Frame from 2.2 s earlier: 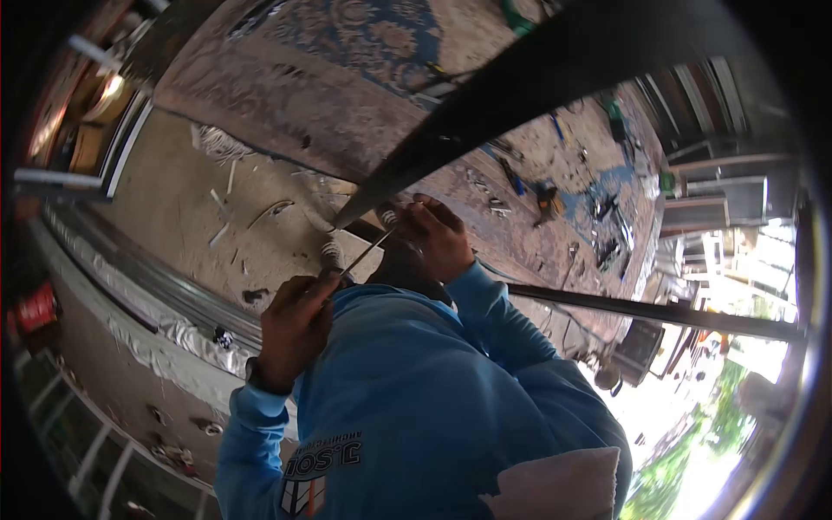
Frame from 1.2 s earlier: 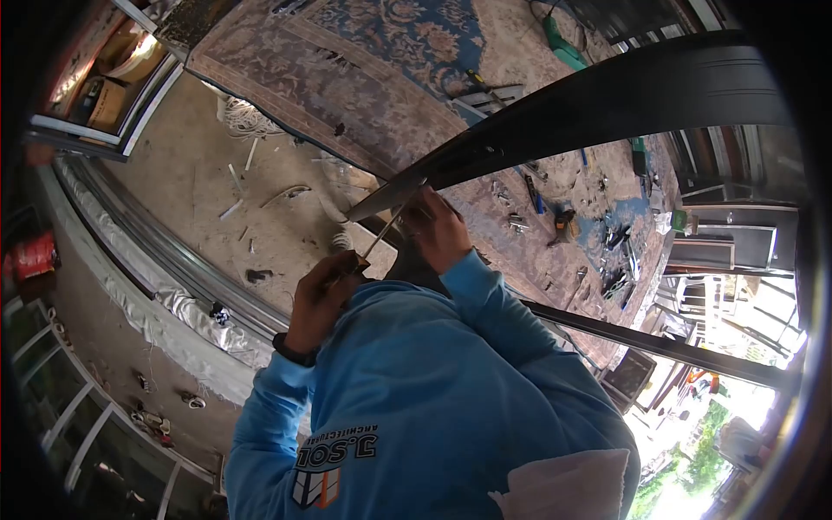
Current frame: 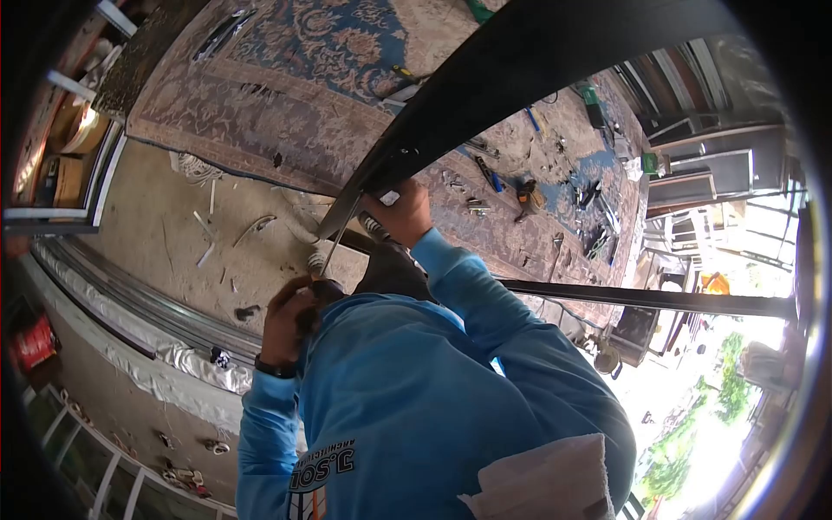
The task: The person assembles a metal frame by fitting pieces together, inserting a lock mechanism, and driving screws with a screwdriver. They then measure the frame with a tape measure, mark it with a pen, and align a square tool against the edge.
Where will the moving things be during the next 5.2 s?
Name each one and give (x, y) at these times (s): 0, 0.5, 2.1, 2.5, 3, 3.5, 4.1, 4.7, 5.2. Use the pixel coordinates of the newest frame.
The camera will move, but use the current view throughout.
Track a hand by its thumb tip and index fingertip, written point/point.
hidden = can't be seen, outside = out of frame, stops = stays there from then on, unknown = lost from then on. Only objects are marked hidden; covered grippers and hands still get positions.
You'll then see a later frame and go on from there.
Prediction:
yellow and black screwdriver: (326, 266) (324, 267) (323, 268) (321, 269) (321, 264) (308, 294) (309, 283) (308, 289) (308, 295)
black metal door frame: (462, 97) (400, 51) (402, 78) (405, 85) (450, 106) (442, 126) (464, 101) (455, 102) (453, 98)
left hand: (313, 295)/(315, 279) (308, 288)/(321, 278) (303, 293)/(311, 280) (307, 305)/(307, 284) (309, 302)/(302, 281) (294, 302)/(311, 296) (306, 310)/(301, 292) (299, 315)/(300, 301) (300, 315)/(290, 290)

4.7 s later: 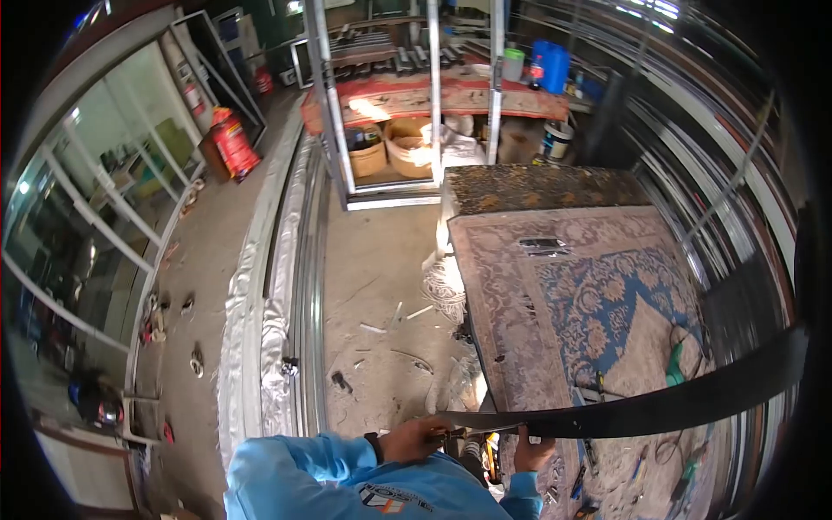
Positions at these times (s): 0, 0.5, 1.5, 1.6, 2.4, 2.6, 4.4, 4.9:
yellow and black screwdriver: (465, 432) (462, 434) (480, 435) (476, 436) (506, 448) (506, 447) (515, 442) (506, 445)
black metal door frame: (611, 420) (612, 417) (638, 415) (639, 414) (645, 410) (649, 409) (632, 393) (631, 396)
left hand: (447, 435)/(451, 431) (445, 435)/(457, 422) (455, 449)/(467, 434) (449, 447)/(460, 432) (475, 465)/(485, 445) (473, 463)/(481, 445) (478, 456)/(503, 443) (473, 470)/(483, 445)
right hand: (522, 426)/(536, 425) (525, 425)/(543, 420) (562, 423)/(576, 418) (564, 420)/(579, 416) (569, 416)/(585, 414) stops

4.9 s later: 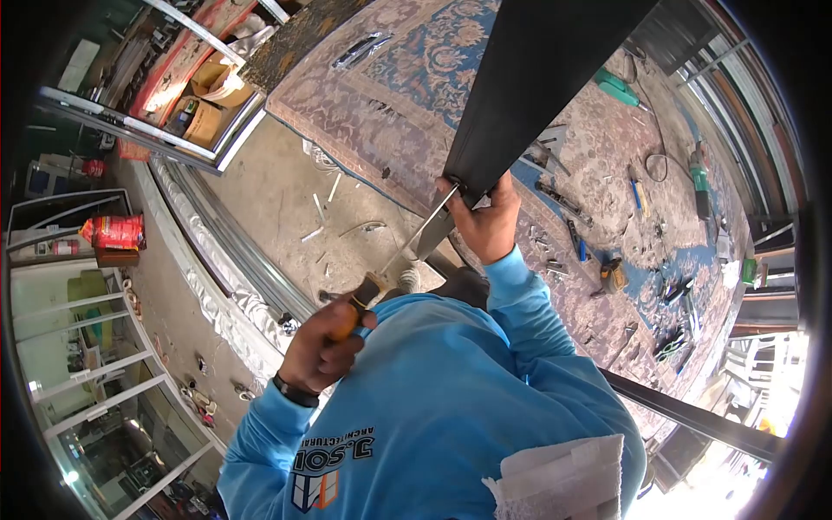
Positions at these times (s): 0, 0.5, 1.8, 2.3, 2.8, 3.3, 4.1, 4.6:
yellow and black screwdriver: (385, 269) (378, 265) (353, 280) (516, 276) (529, 345) (540, 353) (580, 274) (426, 273)
black metal door frame: (514, 110) (515, 105) (532, 111) (520, 135) (491, 144) (507, 140) (491, 157) (523, 180)
left hand: (362, 324)/(358, 288) (358, 311)/(355, 274) (329, 319)/(334, 278) (418, 227)/(431, 218) (435, 206)/(450, 206) (447, 230)/(454, 203) (443, 242)/(454, 204) (390, 251)/(406, 244)
right hand: (445, 186)/(470, 162) (446, 183)/(470, 162) (441, 196)/(471, 163) (537, 259)/(511, 269) (545, 329)/(524, 333) (559, 335)/(542, 340) (572, 275)/(575, 263) (405, 271)/(408, 260)

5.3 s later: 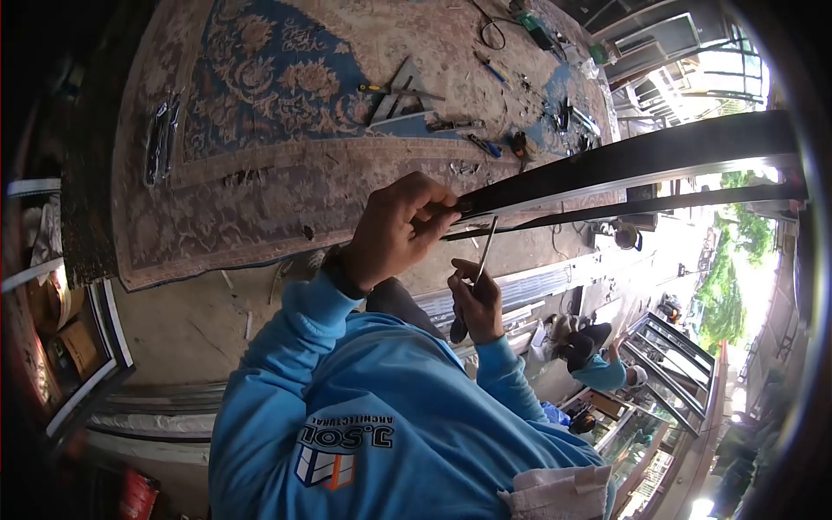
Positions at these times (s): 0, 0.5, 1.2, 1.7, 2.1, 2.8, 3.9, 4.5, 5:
yellow and black screwdriver: (476, 279) (478, 277) (480, 278) (478, 283) (487, 291) (499, 286) (496, 282) (487, 257) (479, 233)
black metal door frame: (553, 182) (548, 187) (550, 191) (543, 201) (553, 207) (559, 213) (517, 150) (496, 117) (516, 175)
left hand: (455, 214)/(452, 202) (447, 217)/(449, 204) (441, 217)/(444, 203) (440, 217)/(440, 204) (438, 219)/(441, 203) (438, 219)/(439, 203) (379, 194)/(392, 165) (431, 226)/(417, 223) (367, 237)/(365, 240)
right hand: (450, 282)/(454, 264) (451, 279)/(456, 261) (453, 281)/(459, 263) (452, 285)/(458, 269) (459, 285)/(467, 271) (461, 283)/(470, 266) (475, 272)/(487, 251) (459, 230)/(481, 203) (455, 242)/(471, 221)

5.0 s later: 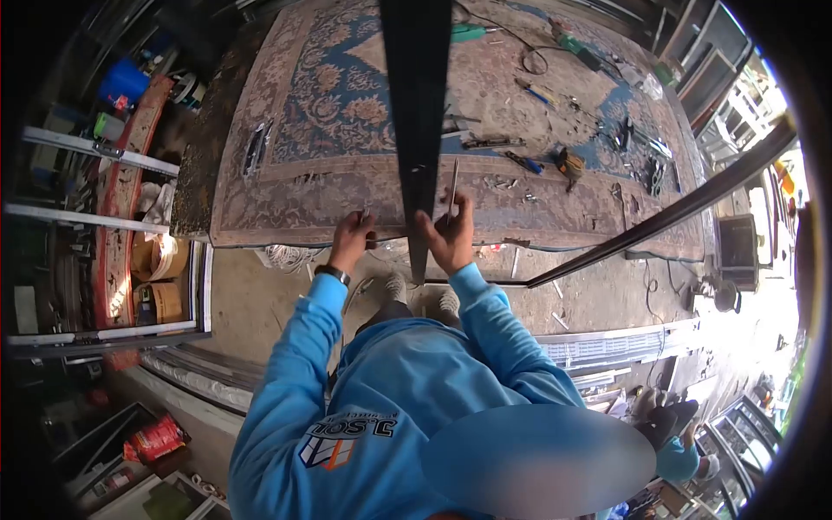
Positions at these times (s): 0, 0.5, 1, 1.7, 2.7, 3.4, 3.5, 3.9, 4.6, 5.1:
yellow and black screwdriver: (451, 208) (536, 316) (594, 343) (680, 285) hidden (74, 259) (65, 262) (65, 258) hidden hidden
black metal door frame: (417, 123) (417, 123) (417, 123) (417, 123) (136, 359) (88, 409) (82, 404) (84, 387) (68, 316) (56, 298)
left hand: (373, 218)/(372, 221) (457, 157)/(455, 158) (426, 298)/(426, 293) (647, 192)/(643, 189) (135, 393)/(128, 384) (110, 492)/(119, 498) (104, 485)/(117, 492) (87, 426)/(95, 429) (70, 313)/(73, 314) (70, 291)/(73, 290)
right hand: (424, 213)/(443, 196) (520, 305)/(524, 305) (589, 327)/(587, 329) (668, 274)/(664, 274) (605, 121)/(604, 109) (74, 230)/(77, 225) (62, 237)/(66, 233) (59, 238)/(62, 233) (77, 164)/(82, 158) (82, 166)/(87, 162)

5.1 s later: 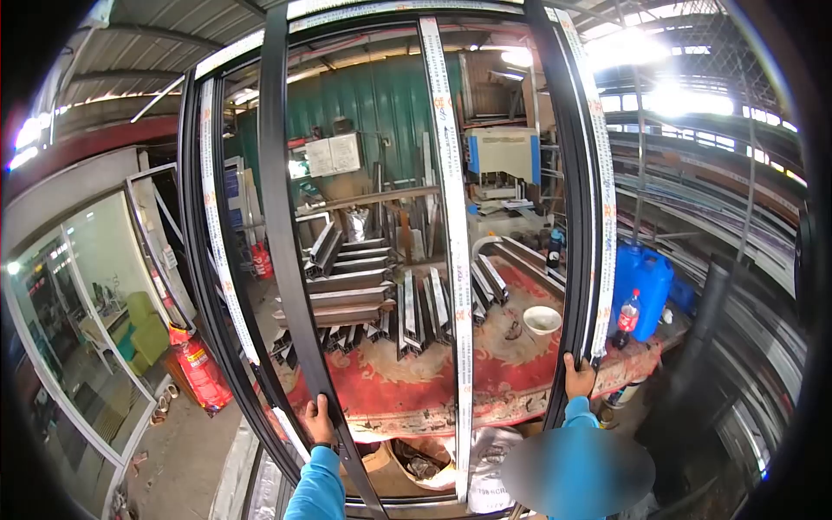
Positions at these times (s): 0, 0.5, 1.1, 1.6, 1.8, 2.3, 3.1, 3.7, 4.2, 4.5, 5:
yellow and black screwdriver: hidden hidden (547, 428) outside hidden hidden hidden hidden hidden hidden hidden
black metal door frame: (302, 331) (320, 372) (345, 411) hidden hidden hidden hidden hidden hidden hidden hidden
left hand: (319, 397)/(325, 402) (326, 388)/(321, 387) (320, 448)/(320, 447) outside unknown
right hand: (567, 356)/(572, 358) (561, 349)/(574, 352) (555, 402)/(556, 407) outside unknown

